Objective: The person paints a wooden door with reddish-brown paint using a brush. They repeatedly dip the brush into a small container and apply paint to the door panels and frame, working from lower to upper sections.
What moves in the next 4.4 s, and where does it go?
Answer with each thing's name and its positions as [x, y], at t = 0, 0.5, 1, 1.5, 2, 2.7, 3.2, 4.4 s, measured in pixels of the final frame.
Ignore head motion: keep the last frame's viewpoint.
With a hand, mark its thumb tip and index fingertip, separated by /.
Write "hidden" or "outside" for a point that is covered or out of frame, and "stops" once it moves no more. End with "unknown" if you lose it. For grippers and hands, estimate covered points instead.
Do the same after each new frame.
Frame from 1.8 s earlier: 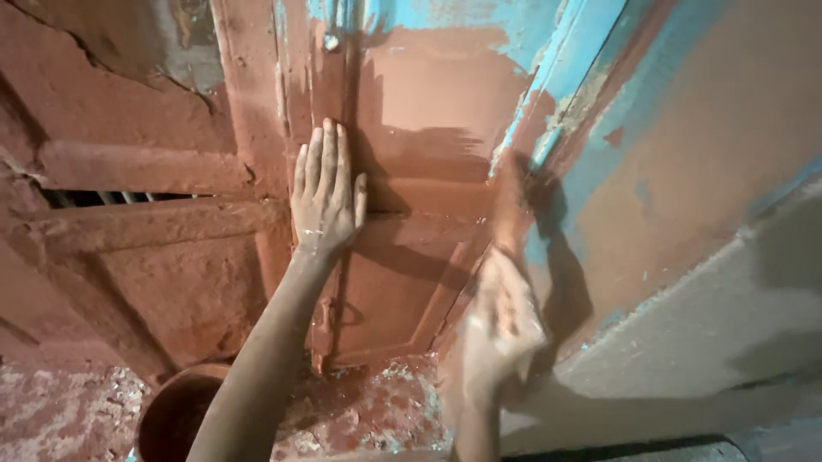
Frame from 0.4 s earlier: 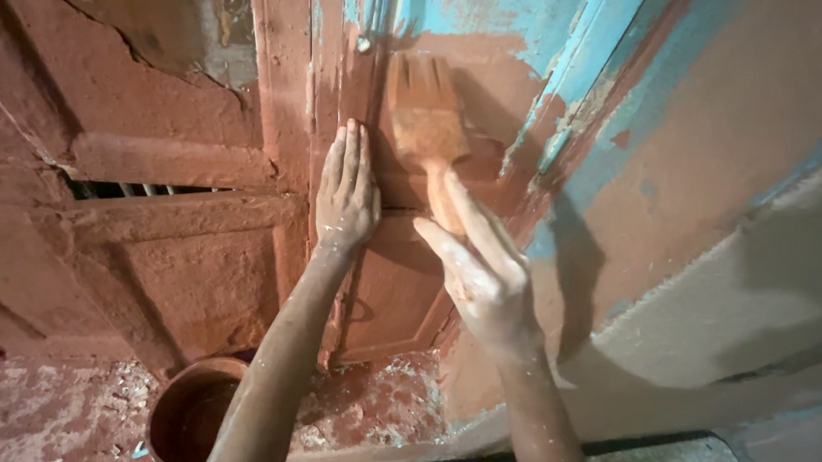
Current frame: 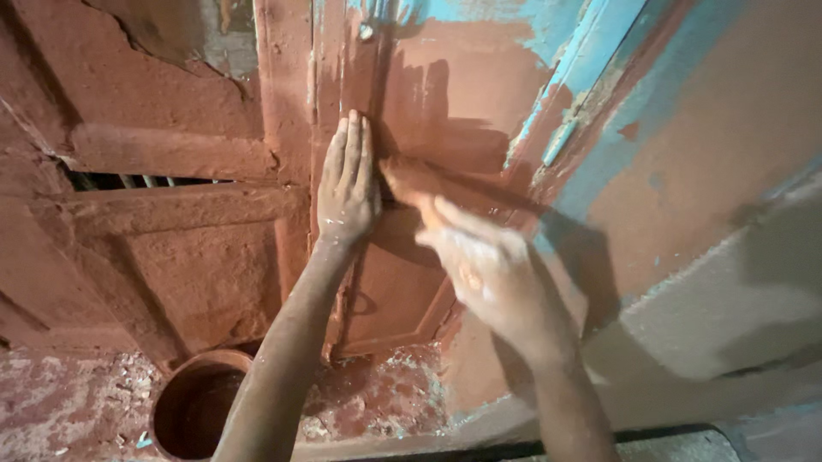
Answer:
wide paintbrush coated in reddish-brown paint: [421, 195] [430, 147] [422, 141] [406, 199] [535, 211] [523, 230] [584, 149] [495, 226]
left hand: [362, 163]/[360, 119] [363, 179]/[355, 125] [357, 178]/[350, 124] [352, 171]/[347, 124] [348, 173]/[345, 124] [350, 174]/[347, 122] stops
right hand: [434, 244]/[421, 208] [425, 231]/[416, 213] [427, 184]/[412, 162] [428, 268]/[427, 255] [512, 254]/[519, 240] [528, 255]/[531, 242] [566, 194]/[573, 181] [495, 266]/[498, 251]

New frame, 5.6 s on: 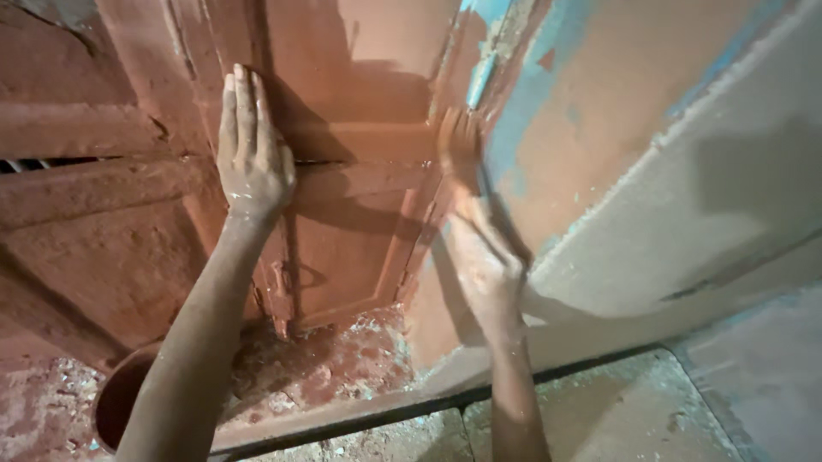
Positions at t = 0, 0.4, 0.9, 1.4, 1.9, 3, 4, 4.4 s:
wide paintbrush coated in reddish-brown paint: [462, 171] [471, 188] [462, 161] [495, 123] [462, 197] [463, 155] [510, 66] [453, 177]
left hand: [268, 136]/[250, 79] [322, 158]/[320, 105] [414, 152]/[422, 109] [415, 160]/[427, 120] [420, 163]/[426, 119] [414, 158]/[425, 115] [405, 157]/[422, 114] [405, 157]/[417, 113]
right hand: [459, 238]/[456, 217] [474, 223]/[459, 200] [467, 233]/[450, 203] [487, 158]/[492, 134] [462, 227]/[460, 213] [469, 187]/[462, 165] [510, 141]/[496, 107] [477, 242]/[461, 208]

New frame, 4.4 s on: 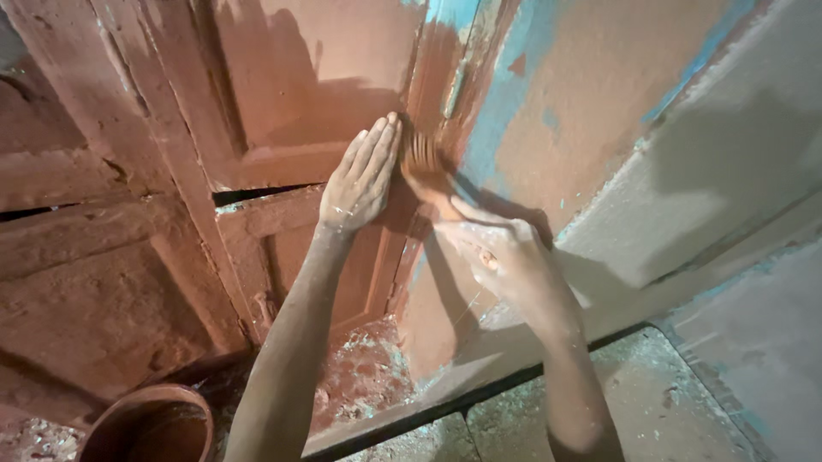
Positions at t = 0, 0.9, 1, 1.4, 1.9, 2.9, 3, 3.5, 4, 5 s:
wide paintbrush coated in reddish-brown paint: [434, 187] [444, 221] [464, 175] [474, 122] [484, 111] [340, 165] [305, 176] [440, 147] [386, 126] [377, 125]
left hand: [382, 170]/[391, 124] [384, 168]/[394, 123] [383, 168]/[395, 122] [380, 170]/[391, 124] [380, 170]/[393, 125] [268, 162]/[223, 116] [269, 164]/[224, 118] [272, 161]/[232, 111] [266, 163]/[235, 114] [264, 165]/[232, 116]
right hand: [465, 251]/[445, 218] [446, 228]/[446, 219] [462, 192]/[460, 179] [475, 172]/[478, 144] [481, 151]/[484, 130] [338, 203]/[340, 180] [322, 223]/[320, 199] [427, 188]/[432, 166] [405, 172]/[406, 158] [393, 200]/[380, 186]

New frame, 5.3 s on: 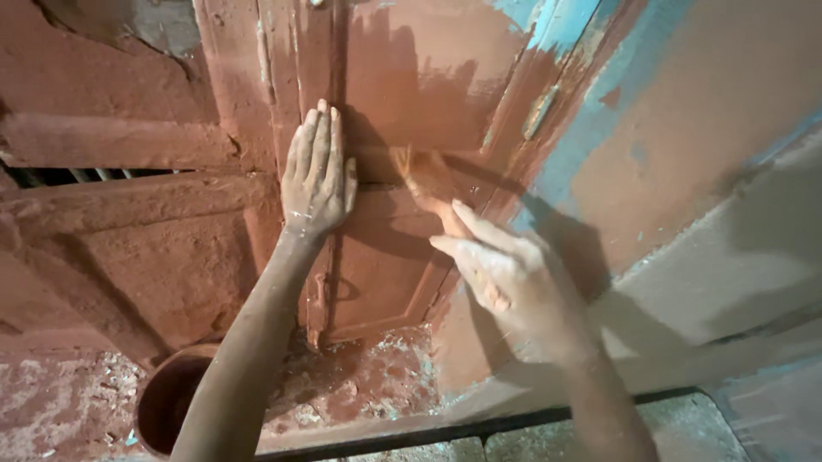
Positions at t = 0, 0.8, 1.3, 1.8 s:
wide paintbrush coated in reddish-brown paint: [438, 199] [441, 142] [451, 140] [450, 156]
right hand: [463, 263]/[444, 243] [459, 243]/[426, 205] [454, 225]/[437, 194] [465, 223]/[453, 204]

